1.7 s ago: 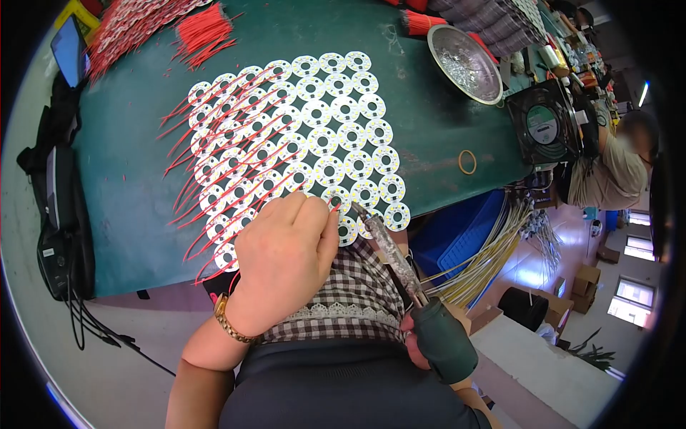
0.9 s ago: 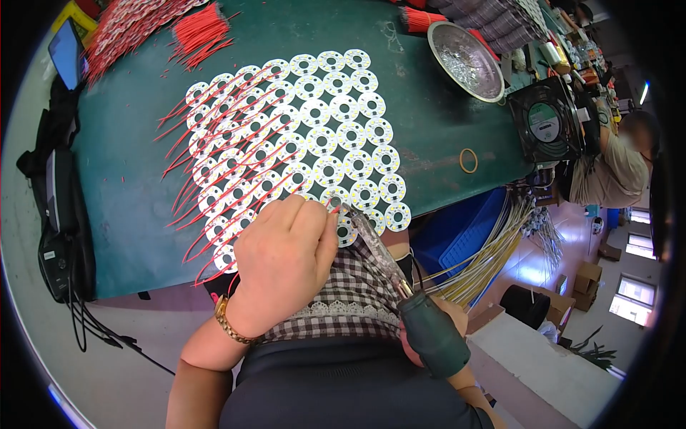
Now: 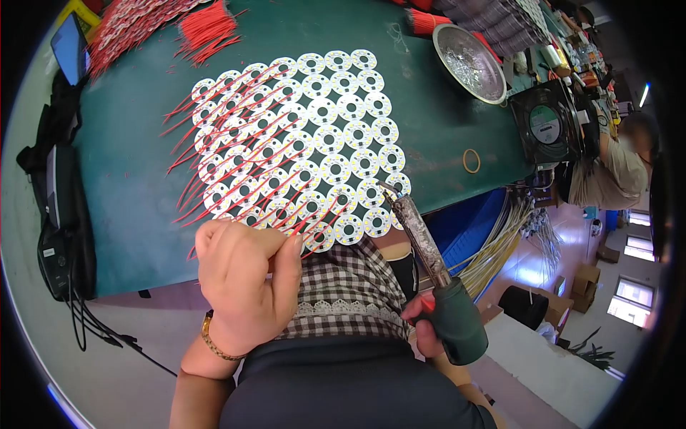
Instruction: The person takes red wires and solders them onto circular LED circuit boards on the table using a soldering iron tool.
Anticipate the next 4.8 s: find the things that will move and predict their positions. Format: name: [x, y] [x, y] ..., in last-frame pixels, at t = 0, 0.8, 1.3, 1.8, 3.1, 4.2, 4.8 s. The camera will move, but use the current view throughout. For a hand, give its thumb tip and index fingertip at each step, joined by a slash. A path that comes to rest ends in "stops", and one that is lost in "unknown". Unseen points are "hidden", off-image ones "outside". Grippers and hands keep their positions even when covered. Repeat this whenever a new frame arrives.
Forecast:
green soldering gun: [452, 298] [435, 321] [427, 320] [431, 316] [450, 274] [416, 316] [420, 325]
small bunch of red wires: [299, 233] [338, 227] [338, 228] [339, 228] [364, 255] [329, 254] [328, 255]
left hand: [290, 238]/[284, 248] [334, 238]/[325, 246] [328, 235]/[322, 247] [331, 236]/[321, 245] [350, 260]/[355, 256] [328, 248]/[330, 259] [332, 249]/[332, 258]
right hand: [408, 316]/[415, 309] [400, 347]/[406, 325] [396, 340]/[404, 326] [410, 331]/[410, 326] [417, 309]/[420, 279] [394, 333]/[398, 322] [400, 337]/[403, 325]

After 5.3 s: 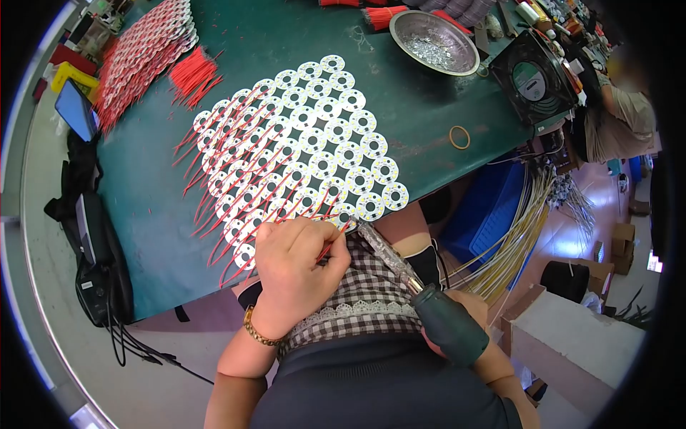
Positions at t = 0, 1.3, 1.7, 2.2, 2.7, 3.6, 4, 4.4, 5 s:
green soldering gun: [434, 306] [455, 298] [449, 298] [445, 296] [447, 295] [518, 267] hidden hidden [545, 169]
small bunch of red wires: [331, 243] [330, 243] [343, 225] [343, 227] [343, 226] hidden hidden hidden hidden
left hand: [335, 237]/[334, 243] [324, 242]/[327, 250] [350, 215]/[348, 221] [345, 214]/[346, 221] [345, 213]/[346, 220] [343, 232]/[339, 207] [342, 241]/[317, 162] [346, 241]/[318, 162] [212, 75]/[199, 73]
right hand: [423, 327]/[425, 310] [423, 317]/[431, 301] [437, 311]/[430, 300] [431, 311]/[427, 297] [433, 308]/[427, 292] [487, 285]/[495, 260] [626, 309]/[633, 276] [636, 267]/[639, 253] [535, 201]/[516, 178]

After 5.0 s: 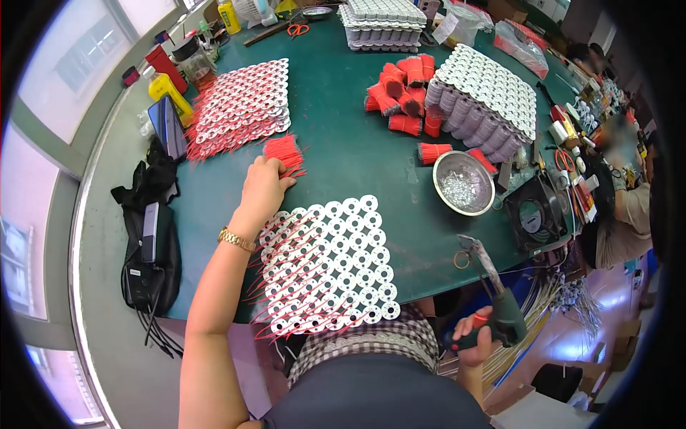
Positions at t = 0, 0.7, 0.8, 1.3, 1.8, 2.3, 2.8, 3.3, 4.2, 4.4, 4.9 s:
green soldering gun: [504, 306] [475, 253] [465, 223] [446, 172] [420, 215] [411, 201] [405, 143] [442, 150] [456, 181] [436, 207] [412, 268]
small bunch of red wires: [292, 172] [295, 177] [285, 172] [269, 157] [263, 157] [264, 162] [343, 177] [354, 179] [306, 191] [321, 200] [329, 198]
single red wire: hidden hidden hidden hidden hidden hidden hidden [364, 193] [294, 188] stops
left hand: [289, 178]/[280, 172] [286, 183]/[280, 178] [282, 178]/[276, 176] [274, 160]/[269, 160] [263, 154]/[267, 153] [261, 157]/[265, 161] [340, 180]/[340, 182] [353, 181]/[356, 190] [307, 194]/[304, 198] [318, 202]/[315, 204] [324, 203]/[317, 206]
right hand: [485, 328]/[481, 308] [463, 281]/[452, 265] [459, 260]/[441, 245] [445, 213]/[424, 198] [396, 258]/[401, 234] [401, 244]/[390, 224] [362, 194]/[380, 163] [399, 179]/[414, 160] [430, 224]/[434, 203] [413, 253]/[417, 227] [396, 309]/[391, 281]

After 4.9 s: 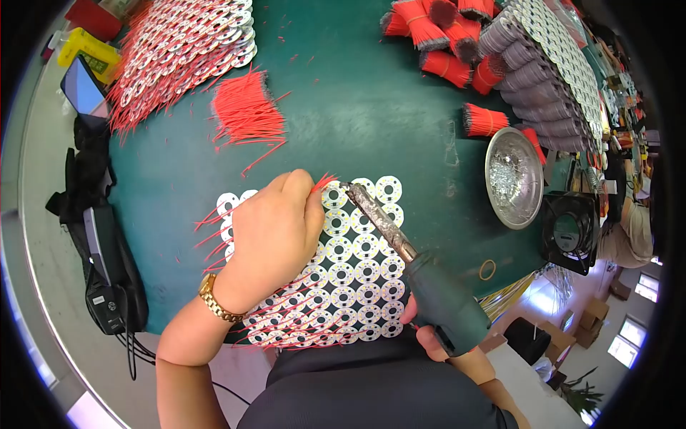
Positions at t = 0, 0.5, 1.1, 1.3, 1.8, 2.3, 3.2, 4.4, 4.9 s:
green soldering gun: [431, 284] [433, 285] [435, 285] [433, 281] [435, 280] [433, 281] [455, 290] [430, 291] [426, 287]
small bunch of red wires: [322, 183] [322, 184] [321, 183] [322, 182] [324, 181] [324, 181] [324, 192] [327, 195] [328, 196]
left hand: [313, 193]/[302, 198] [314, 194]/[301, 200] [307, 199]/[299, 201] [306, 200]/[300, 201] [309, 196]/[301, 199] [309, 196]/[300, 201] [317, 199]/[303, 210] stops
right hand: [404, 332]/[403, 303] [399, 339]/[400, 300] [400, 339]/[401, 302] [400, 341]/[401, 304] [403, 345]/[400, 314] [402, 333]/[401, 308] [419, 344]/[424, 284] [397, 333]/[402, 308] [399, 328]/[407, 302]

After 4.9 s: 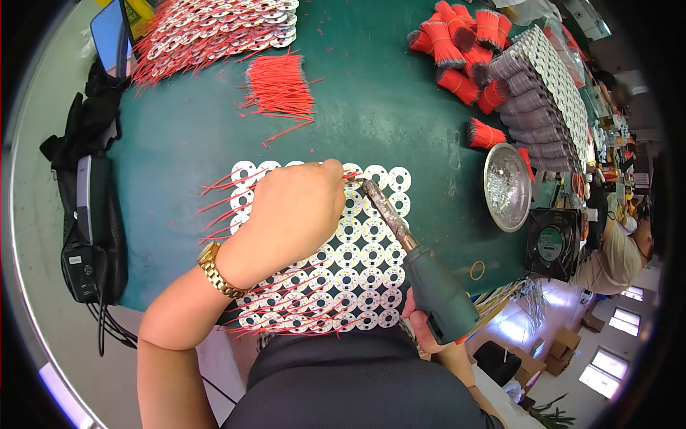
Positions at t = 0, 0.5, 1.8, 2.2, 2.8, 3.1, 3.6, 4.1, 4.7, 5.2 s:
green soldering gun: [428, 275] [450, 275] [441, 258] [445, 255] [451, 258] [484, 259] [475, 283] [431, 294] [429, 298] [467, 298]
small bunch of red wires: [349, 176] [349, 174] [349, 176] [349, 175] [349, 176] [350, 176] [279, 127] [348, 190] [320, 201] [324, 201]
left hand: [338, 183]/[322, 190] [340, 182]/[322, 188] [340, 184]/[322, 190] [339, 183]/[322, 188] [340, 184]/[323, 189] [342, 184]/[325, 189] [277, 138]/[269, 138] [337, 199]/[332, 195] [328, 201]/[319, 201] [327, 203]/[318, 204]
right hand: [401, 314]/[408, 289] [428, 323]/[422, 274] [422, 304]/[419, 275] [425, 300]/[422, 274] [435, 301]/[425, 274] [473, 308]/[446, 270] [464, 326]/[438, 285] [408, 339]/[410, 293] [406, 345]/[405, 309] [449, 354]/[421, 294]

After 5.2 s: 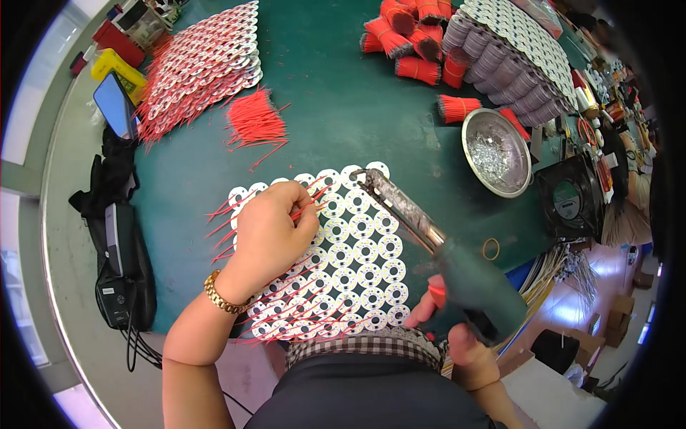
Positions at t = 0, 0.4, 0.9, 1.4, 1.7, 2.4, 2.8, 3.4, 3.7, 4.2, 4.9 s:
green soldering gun: [464, 273] [429, 265] [417, 269] [416, 269] [415, 270] [415, 265] [447, 267] [430, 286] [422, 285] [419, 282] [425, 282]
small bunch of red wires: [305, 207] [305, 207] [306, 206] [306, 207] [306, 207] [306, 207] [308, 205] [319, 214] stops
left hand: [309, 208]/[301, 210] [309, 208]/[301, 210] [307, 208]/[300, 210] [305, 209]/[300, 210] [305, 208]/[300, 210] [304, 209]/[301, 209] [307, 208]/[300, 208] [324, 214]/[317, 214] stops
right hand: [447, 338]/[420, 281] [424, 327]/[412, 275] [403, 331]/[403, 295] [402, 334]/[402, 296] [401, 334]/[400, 298] [403, 329]/[406, 297] [440, 324]/[420, 282] [413, 344]/[411, 299] [404, 341]/[406, 299] [405, 340]/[408, 302] [403, 338]/[406, 305]

